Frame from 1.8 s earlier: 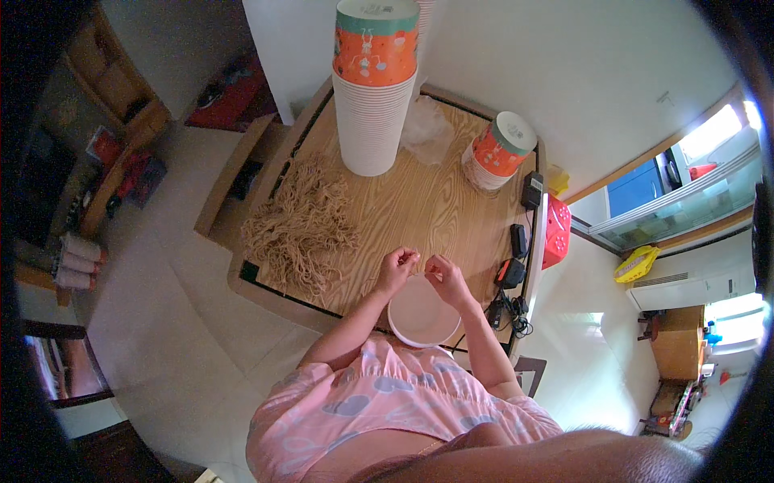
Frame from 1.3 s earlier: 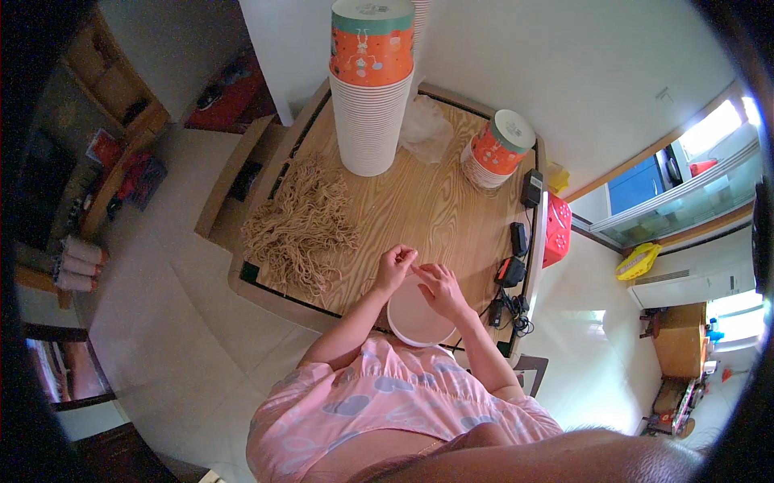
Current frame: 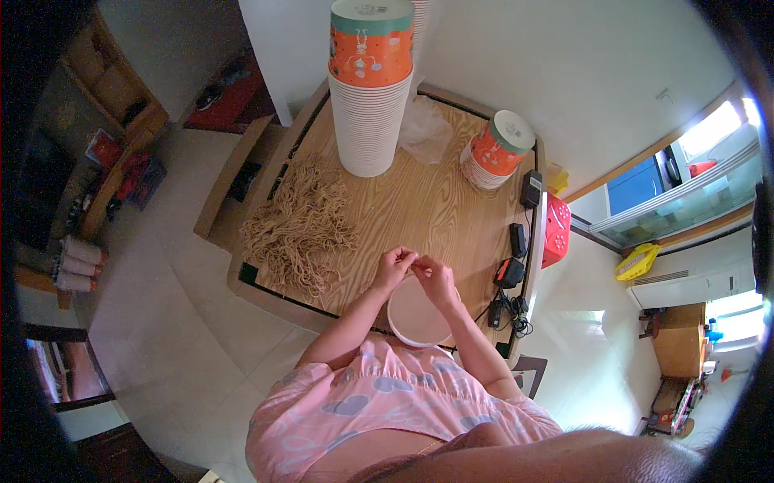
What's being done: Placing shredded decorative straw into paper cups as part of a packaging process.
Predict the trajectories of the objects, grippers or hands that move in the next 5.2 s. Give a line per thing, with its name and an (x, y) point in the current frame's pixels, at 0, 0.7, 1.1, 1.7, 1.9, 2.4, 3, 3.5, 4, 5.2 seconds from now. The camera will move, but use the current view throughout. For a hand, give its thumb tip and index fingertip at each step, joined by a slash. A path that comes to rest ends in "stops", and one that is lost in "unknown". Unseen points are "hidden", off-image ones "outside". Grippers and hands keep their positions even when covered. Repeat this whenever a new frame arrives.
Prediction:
left hand: (414, 253)/(414, 257) (421, 260)/(420, 262) (421, 261)/(419, 262) (421, 265)/(418, 266) (418, 257)/(416, 256) (421, 265)/(418, 264) stops

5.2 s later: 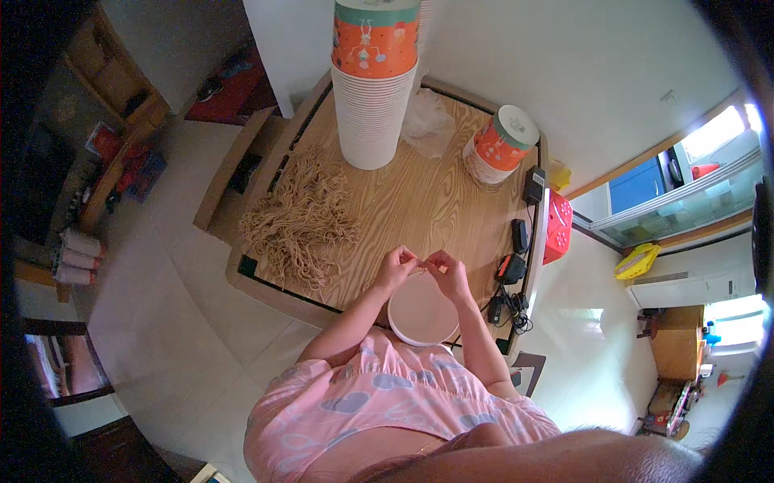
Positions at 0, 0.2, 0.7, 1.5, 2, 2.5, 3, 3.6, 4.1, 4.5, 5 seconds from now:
left hand: (418, 259)/(414, 260) (416, 264)/(410, 264) (420, 265)/(413, 263) (417, 265)/(412, 265) (414, 258)/(410, 259) (415, 252)/(412, 253) (412, 248)/(409, 250) (414, 258)/(415, 259) (411, 243)/(410, 246) (413, 255)/(412, 258) (420, 248)/(418, 249)
right hand: (429, 265)/(430, 263) (427, 269)/(429, 266) (428, 266)/(429, 264) (429, 263)/(429, 264) (425, 266)/(427, 266) (423, 258)/(423, 257) (415, 261)/(420, 255) (425, 256)/(426, 254) (414, 281)/(414, 265) (428, 266)/(427, 259) (424, 262)/(428, 257)

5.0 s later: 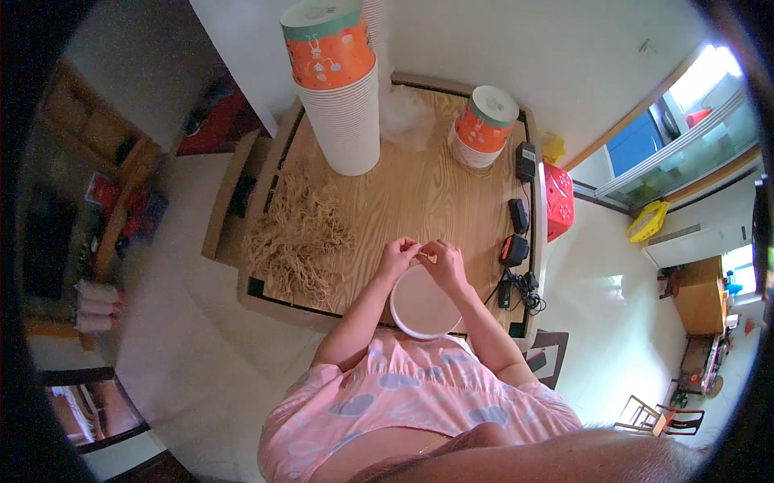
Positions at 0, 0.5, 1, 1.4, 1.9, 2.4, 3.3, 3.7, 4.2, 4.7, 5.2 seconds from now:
left hand: (418, 244)/(417, 245) (423, 243)/(420, 245) (425, 245)/(423, 248) (429, 255)/(426, 254) (424, 237)/(421, 239) (424, 237)/(421, 239) (425, 260)/(424, 257) (427, 257)/(426, 259) (429, 256)/(429, 258) (425, 251)/(425, 254) (426, 248)/(425, 251)
right hand: (422, 257)/(425, 252) (425, 256)/(427, 251) (434, 250)/(434, 249) (441, 256)/(441, 254) (427, 262)/(429, 256) (426, 266)/(429, 261) (429, 259)/(430, 259) (431, 253)/(431, 254) (440, 251)/(436, 246) (438, 249)/(436, 241) (431, 257)/(432, 256)

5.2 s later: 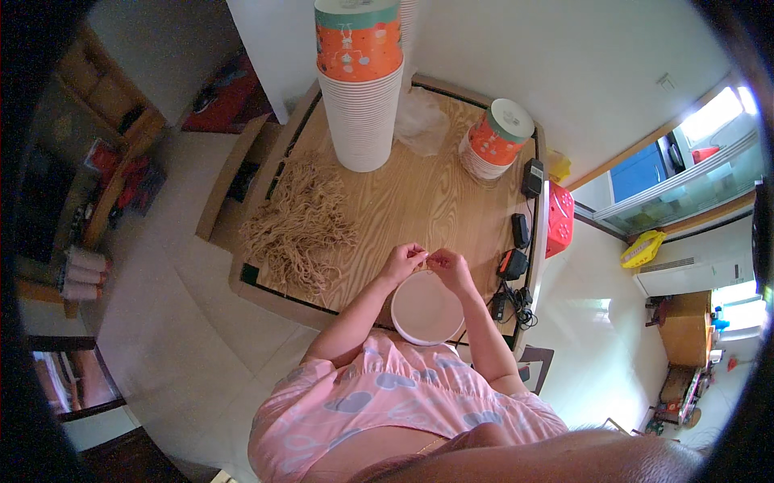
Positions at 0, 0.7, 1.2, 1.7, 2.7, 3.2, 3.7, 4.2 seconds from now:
left hand: (426, 254)/(425, 256) (417, 268)/(416, 255) (425, 268)/(429, 268) (428, 250)/(425, 252) (426, 250)/(426, 244) (424, 245)/(422, 247) (428, 255)/(426, 258) (425, 252)/(424, 255)

